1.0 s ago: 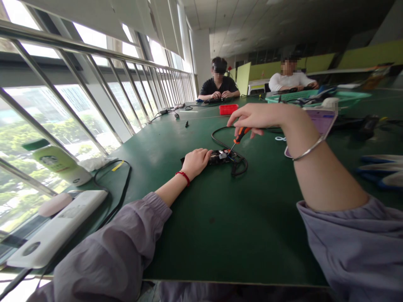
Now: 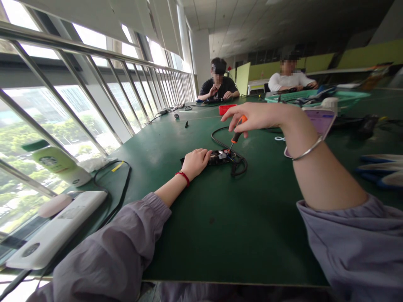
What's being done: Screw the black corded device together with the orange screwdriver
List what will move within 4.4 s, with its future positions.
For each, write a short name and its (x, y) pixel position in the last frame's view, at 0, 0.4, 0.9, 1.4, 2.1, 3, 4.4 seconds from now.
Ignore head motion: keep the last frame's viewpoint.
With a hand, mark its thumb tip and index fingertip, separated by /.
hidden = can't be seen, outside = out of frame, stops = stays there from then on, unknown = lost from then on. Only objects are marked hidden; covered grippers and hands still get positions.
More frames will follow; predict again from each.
orange and black screwdriver: (236, 138) (235, 139) (242, 139) (245, 143) (245, 142) (246, 140) (242, 140)
black corded device: (208, 157) (208, 157) (190, 162) (145, 154) (148, 157) (195, 158) (215, 156)
left hand: (211, 152)/(207, 159) (214, 159)/(210, 157) (198, 164)/(192, 162) (155, 154)/(146, 153) (152, 157)/(153, 150) (196, 160)/(200, 152) (178, 157)/(184, 153)
right hand: (231, 132)/(221, 124) (228, 136)/(218, 131) (236, 135)/(226, 131) (237, 135)/(230, 133) (236, 134)/(230, 133) (236, 134)/(231, 133) (233, 135)/(226, 134)

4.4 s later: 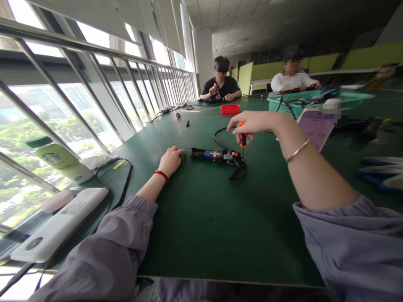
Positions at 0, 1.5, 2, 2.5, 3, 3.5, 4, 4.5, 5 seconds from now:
orange and black screwdriver: (242, 140) (240, 135) (236, 138) (234, 140) (239, 140) (240, 140) (240, 140) (239, 140) (236, 141)
left hand: (178, 156)/(185, 152) (226, 172)/(228, 173) (218, 159)/(222, 159) (221, 158)/(225, 159) (221, 163)/(223, 160) (218, 165)/(223, 160) (223, 174)/(224, 175) (224, 164)/(227, 165) (226, 167)/(229, 165)
right hand: (234, 135)/(227, 134) (230, 126)/(227, 126) (225, 132)/(221, 134) (225, 136)/(219, 137) (230, 135)/(226, 136) (232, 133)/(227, 135) (230, 133)/(228, 135) (228, 134)/(226, 136) (226, 135)/(223, 136)

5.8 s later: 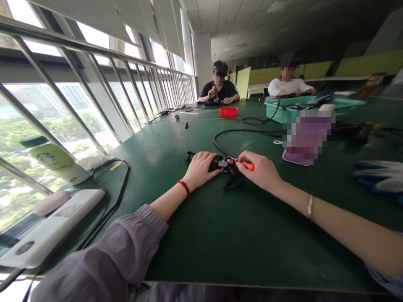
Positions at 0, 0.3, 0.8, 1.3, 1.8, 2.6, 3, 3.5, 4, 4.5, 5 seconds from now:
orange and black screwdriver: (242, 164) (252, 159) (254, 179) (252, 180) (250, 180) (248, 178) (248, 181) (247, 180) (246, 174) stops
black corded device: (211, 161) (206, 164) stops
right hand: (240, 165)/(240, 166) (252, 165)/(249, 160) (255, 185)/(251, 182) (254, 186)/(250, 183) (252, 187)/(249, 184) (252, 185)/(248, 175) (249, 188)/(247, 181) (251, 186)/(247, 172) (252, 181)/(250, 172) (255, 178)/(254, 167) (254, 179)/(251, 163)

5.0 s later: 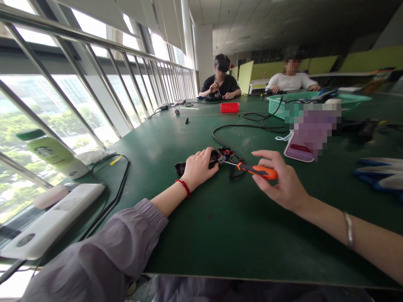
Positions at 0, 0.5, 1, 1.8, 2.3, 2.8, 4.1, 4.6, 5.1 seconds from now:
right hand: (255, 175)/(253, 158) (259, 170)/(252, 160) (259, 167)/(252, 157) (258, 171)/(255, 155) (258, 170)/(254, 157) (258, 168)/(254, 158) (255, 175)/(252, 155) stops

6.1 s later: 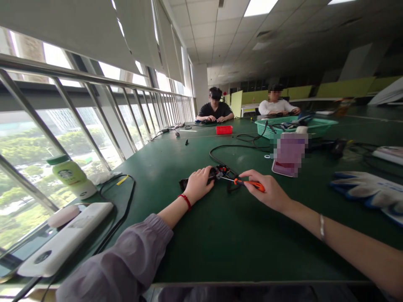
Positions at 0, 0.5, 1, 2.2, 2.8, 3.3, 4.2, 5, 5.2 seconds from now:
right hand: (245, 184)/(240, 179) (246, 186)/(242, 182) (246, 190)/(244, 176) (248, 188)/(245, 173) (247, 185)/(243, 175) (248, 184)/(245, 174) (247, 183)/(245, 175) (246, 184)/(244, 178) (245, 186)/(243, 179)

